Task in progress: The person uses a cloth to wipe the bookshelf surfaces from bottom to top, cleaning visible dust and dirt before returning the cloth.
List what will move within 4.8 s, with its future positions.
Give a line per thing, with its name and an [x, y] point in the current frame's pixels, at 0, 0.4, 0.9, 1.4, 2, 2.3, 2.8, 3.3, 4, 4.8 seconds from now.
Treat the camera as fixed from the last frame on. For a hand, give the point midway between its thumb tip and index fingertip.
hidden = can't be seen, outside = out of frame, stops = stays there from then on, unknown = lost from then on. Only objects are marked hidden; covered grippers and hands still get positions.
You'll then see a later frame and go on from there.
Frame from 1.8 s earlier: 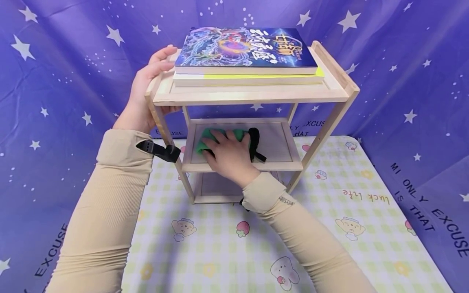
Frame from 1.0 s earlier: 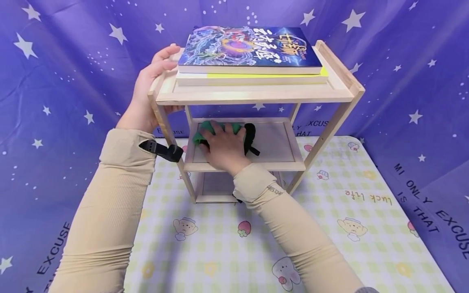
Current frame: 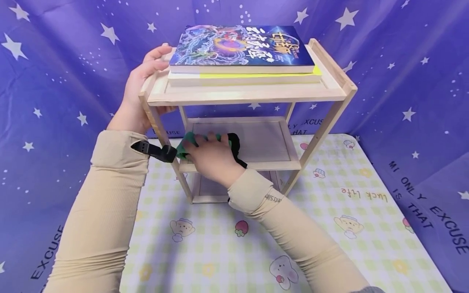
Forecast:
green cloth with black trim: [207, 145] [207, 152] [207, 156] [214, 155] [237, 154] [248, 154] [261, 156] [262, 162] [279, 180] [340, 152]
right hand: [190, 152] [190, 158] [193, 158] [204, 159] [224, 158] [235, 158] [252, 162] [262, 168] [287, 184] [342, 153]

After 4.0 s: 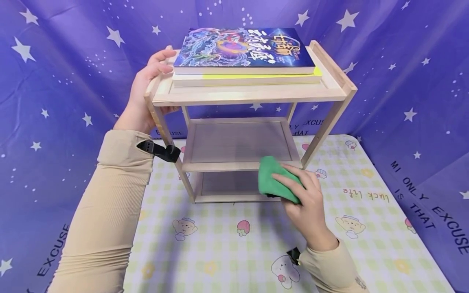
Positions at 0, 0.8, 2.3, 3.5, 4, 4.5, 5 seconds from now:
green cloth with black trim: [281, 179] [340, 151] [335, 125] [326, 123] [319, 134] [312, 147] [312, 153]
right hand: [288, 183] [342, 152] [335, 124] [333, 105] [329, 118] [318, 134] [313, 139]

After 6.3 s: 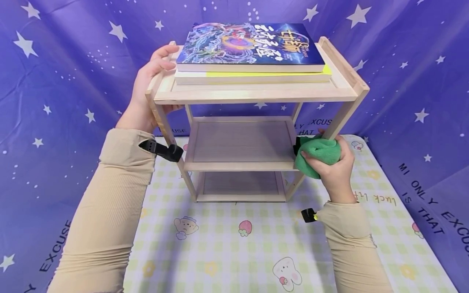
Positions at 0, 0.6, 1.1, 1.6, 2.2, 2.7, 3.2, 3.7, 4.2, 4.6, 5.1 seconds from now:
green cloth with black trim: [318, 155] [318, 153] [323, 148] [339, 125] [332, 135] [321, 148] [317, 152] [316, 153] [316, 154] [318, 156] [321, 162]
right hand: [319, 142] [328, 137] [336, 130] [355, 102] [340, 116] [328, 132] [324, 138] [323, 140] [324, 141] [325, 145] [328, 153]

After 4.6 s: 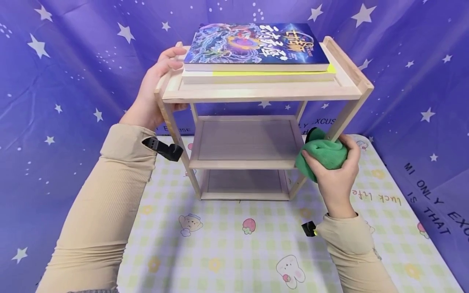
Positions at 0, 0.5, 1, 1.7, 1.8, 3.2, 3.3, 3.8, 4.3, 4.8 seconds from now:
green cloth with black trim: [322, 155] [326, 160] [336, 169] [282, 153] [273, 151] [179, 128] [178, 128] [178, 130] [184, 148] [187, 157]
right hand: [329, 144] [333, 152] [343, 165] [288, 147] [277, 144] [173, 111] [172, 114] [173, 121] [180, 142] [184, 151]

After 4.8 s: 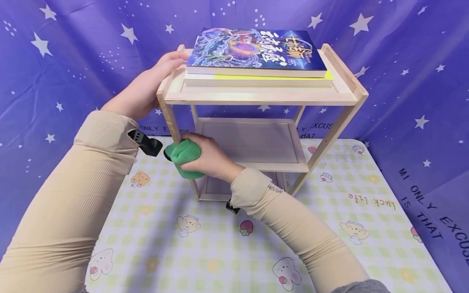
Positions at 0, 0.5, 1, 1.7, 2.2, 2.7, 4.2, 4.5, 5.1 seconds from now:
green cloth with black trim: [186, 158] [187, 159] [187, 160] [188, 152] [187, 129] [187, 141] [194, 162] [198, 161] [212, 163]
right hand: [184, 152] [184, 154] [185, 154] [184, 140] [184, 118] [183, 131] [193, 156] [197, 157] [213, 157]

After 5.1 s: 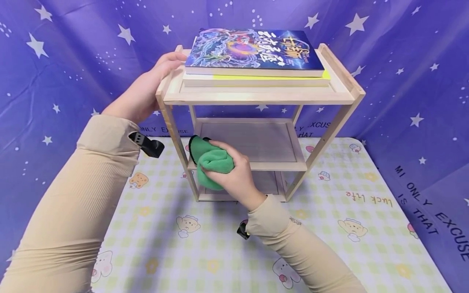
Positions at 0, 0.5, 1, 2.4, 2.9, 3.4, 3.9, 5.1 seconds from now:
green cloth with black trim: [212, 163] [230, 157] [267, 149] [332, 98] [334, 98] [333, 93] [323, 96] [239, 93]
right hand: [212, 156] [231, 151] [267, 151] [327, 106] [336, 109] [320, 97] [298, 98] [213, 98]

